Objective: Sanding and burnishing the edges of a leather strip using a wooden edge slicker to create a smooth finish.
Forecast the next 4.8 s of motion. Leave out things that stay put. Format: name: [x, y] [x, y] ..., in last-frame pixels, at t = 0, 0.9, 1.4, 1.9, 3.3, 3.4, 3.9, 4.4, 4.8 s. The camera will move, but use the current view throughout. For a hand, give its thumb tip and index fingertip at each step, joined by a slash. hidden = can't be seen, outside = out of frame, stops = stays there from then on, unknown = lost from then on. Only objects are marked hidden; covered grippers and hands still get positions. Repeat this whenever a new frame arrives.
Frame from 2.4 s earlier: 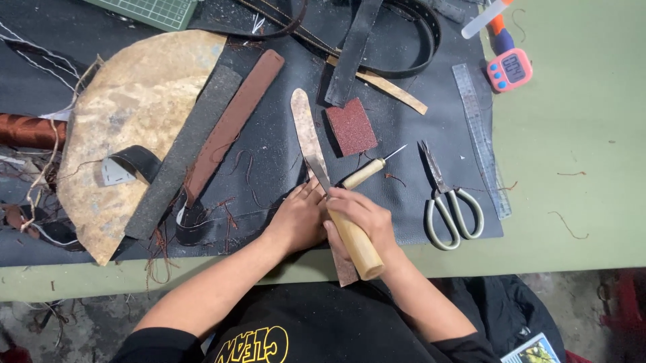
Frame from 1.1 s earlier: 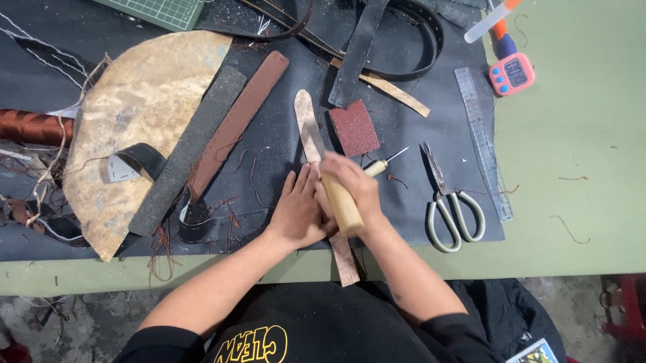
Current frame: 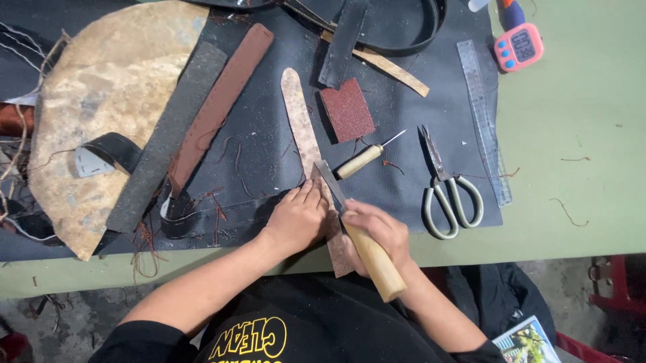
tan leather strip with rounded tip: [314, 172] [307, 165] [306, 155] stops
wooden-handled knife: [363, 242] [366, 254] [356, 223] [350, 248] [323, 214] [324, 225] [323, 209] [326, 219] [342, 252]
left hand: [325, 213]/[324, 198] [344, 255]/[332, 207] [332, 262]/[340, 198] [323, 255]/[322, 207] [331, 251]/[325, 220] [330, 249]/[323, 219] [332, 252]/[326, 220] [328, 251]/[324, 220] [325, 251]/[323, 218]
right hand: [342, 236]/[342, 219] [342, 245]/[344, 232] [336, 216]/[339, 203] [329, 241]/[329, 227] [301, 201]/[300, 190] [304, 213]/[301, 202] [301, 197]/[301, 184] [308, 209]/[307, 197] [319, 238]/[318, 227]

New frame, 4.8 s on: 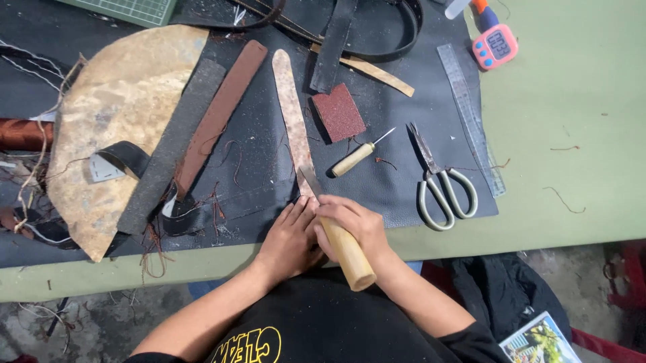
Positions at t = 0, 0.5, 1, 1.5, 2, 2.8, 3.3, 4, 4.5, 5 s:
wooden-handled knife: [338, 237] [338, 228] [331, 210] [333, 217] [324, 217] [322, 210] [316, 193] [323, 191] [321, 185] [354, 244]
right hand: [316, 226]/[313, 214] [318, 215]/[315, 203] [310, 201]/[309, 188] [313, 206]/[313, 196] [306, 208]/[302, 196] [302, 201]/[301, 189] [298, 184]/[297, 173] [303, 180]/[303, 168] [305, 174]/[303, 163] [333, 239]/[333, 228]

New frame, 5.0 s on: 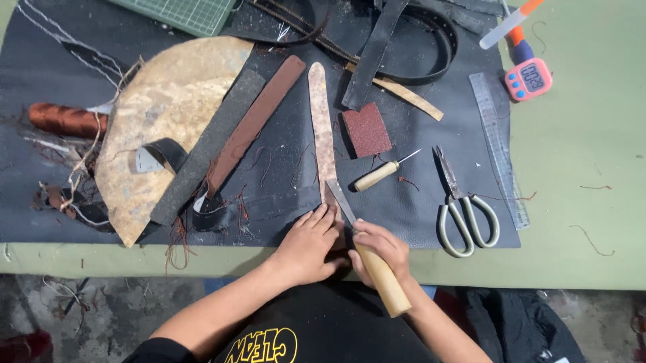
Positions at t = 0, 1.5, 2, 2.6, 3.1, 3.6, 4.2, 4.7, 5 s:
tan leather strip with rounded tip: [326, 163] [355, 171] [311, 150] [326, 159] stops
wooden-handled knife: [371, 258] [467, 278] [450, 245] [356, 231] [346, 219] [343, 196] [345, 181] [342, 177] [342, 205]
brown and black leather strap with gray backing: [249, 125] [255, 170] [219, 162] stops
left hand: [343, 264]/[339, 227] [307, 125]/[319, 122] [318, 164]/[314, 141] [333, 225]/[328, 190] [332, 231]/[329, 192] [338, 224]/[330, 190] [337, 225]/[329, 189] [338, 225]/[331, 190] [333, 229]/[328, 194]
right hand: [350, 251]/[352, 240] [459, 263]/[458, 249] [429, 227]/[434, 214] [334, 219]/[337, 209] [326, 211]/[326, 197] [323, 185]/[324, 173] [326, 173]/[329, 162] [325, 168]/[327, 155] [327, 193]/[328, 183]

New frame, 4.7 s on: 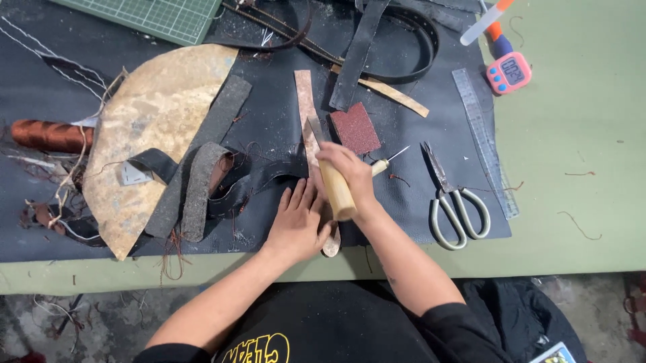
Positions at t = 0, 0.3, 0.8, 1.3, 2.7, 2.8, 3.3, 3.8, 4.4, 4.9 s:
wooden-handled knife: [332, 178] [334, 205] [332, 180] [324, 173] [340, 204] [342, 218] [338, 200] [330, 181] [333, 187] [341, 203]
right hand: [315, 171]/[316, 157] [318, 195]/[319, 184] [317, 172]/[316, 158] [306, 164]/[305, 150] [320, 193]/[319, 181] [322, 208]/[321, 197] [322, 188]/[319, 176] [317, 172]/[316, 159] [317, 178]/[316, 165] [322, 191]/[321, 180]

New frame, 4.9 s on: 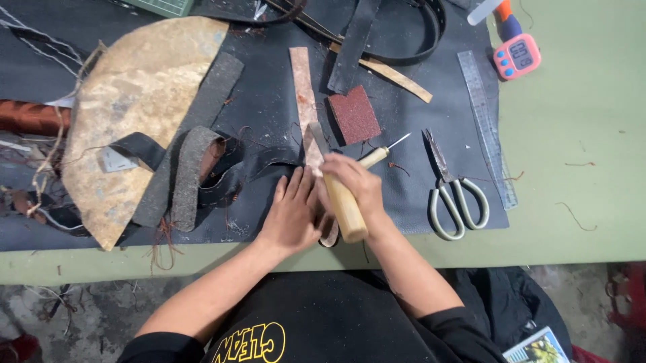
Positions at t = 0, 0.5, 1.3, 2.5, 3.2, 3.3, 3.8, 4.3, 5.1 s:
tan leather strip with rounded tip: [312, 146] [312, 144] [311, 145] [314, 151] [318, 135] [318, 136] [318, 136] stops
wooden-handled knife: [339, 194] [347, 211] [336, 189] [355, 235] [373, 240] [349, 234] [348, 248] [348, 242] [355, 258]
left hand: [327, 217]/[320, 179] [326, 218]/[319, 183] [327, 216]/[319, 179] [334, 247]/[331, 215] [327, 229]/[330, 215] [325, 229]/[328, 216] [323, 235]/[330, 215] [326, 232]/[328, 218] [330, 228]/[329, 220]
right hand: [320, 181]/[319, 170] [325, 203]/[324, 190] [316, 178]/[317, 167] [332, 224]/[332, 213] [343, 229]/[349, 217] [326, 219]/[326, 212] [323, 233]/[319, 222] [322, 226]/[318, 217] [331, 241]/[329, 231]

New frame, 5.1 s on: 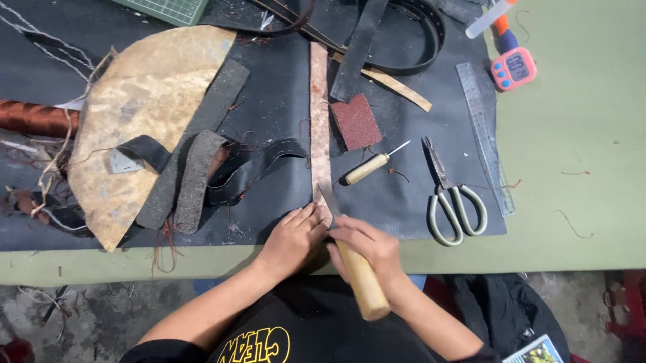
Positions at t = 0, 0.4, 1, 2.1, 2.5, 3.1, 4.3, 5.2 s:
tan leather strip with rounded tip: [320, 137] [321, 138] [321, 136] [321, 142] [321, 139] [320, 138] [319, 123] [332, 192]
wooden-handled knife: [354, 262] [355, 248] [372, 256] [346, 222] [342, 239] [379, 258] [490, 264] [402, 247]
left hand: [329, 233]/[329, 225] [323, 237]/[329, 223] [324, 232]/[326, 224] [331, 232]/[329, 227] [325, 234]/[326, 226] [330, 231]/[327, 223] [317, 124]/[327, 119] [334, 224]/[326, 194]
right hand: [331, 246]/[329, 235] [336, 234]/[333, 223] [347, 242]/[345, 231] [328, 209]/[327, 201] [324, 224]/[319, 217] [348, 245]/[345, 237] [484, 254]/[468, 243] [371, 232]/[378, 221]

